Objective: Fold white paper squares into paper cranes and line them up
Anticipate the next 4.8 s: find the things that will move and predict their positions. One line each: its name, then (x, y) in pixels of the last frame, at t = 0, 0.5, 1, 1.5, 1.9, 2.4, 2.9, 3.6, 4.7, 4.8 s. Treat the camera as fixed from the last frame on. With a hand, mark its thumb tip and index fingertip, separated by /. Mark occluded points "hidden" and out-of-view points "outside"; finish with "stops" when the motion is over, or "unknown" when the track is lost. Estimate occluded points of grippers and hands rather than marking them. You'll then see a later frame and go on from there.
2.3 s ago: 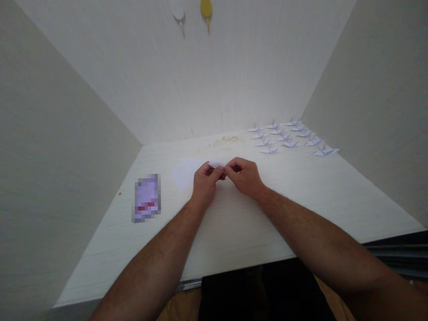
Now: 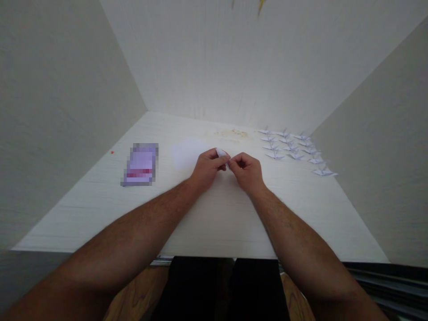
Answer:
partly folded white paper crane: (223, 155) (225, 156) (224, 157) (231, 156) stops
left hand: (231, 158)/(228, 159) (230, 158)/(225, 158) (229, 156)/(225, 154) (229, 157)/(223, 151) (230, 157)/(227, 156) stops
right hand: (229, 161)/(231, 166) (229, 161)/(231, 166) (230, 159)/(232, 166) (231, 159)/(235, 161) (233, 156)/(239, 158) (231, 157)/(233, 159) (231, 158)/(233, 159) (232, 159)/(232, 160) (230, 159)/(230, 156) (230, 159)/(230, 156)

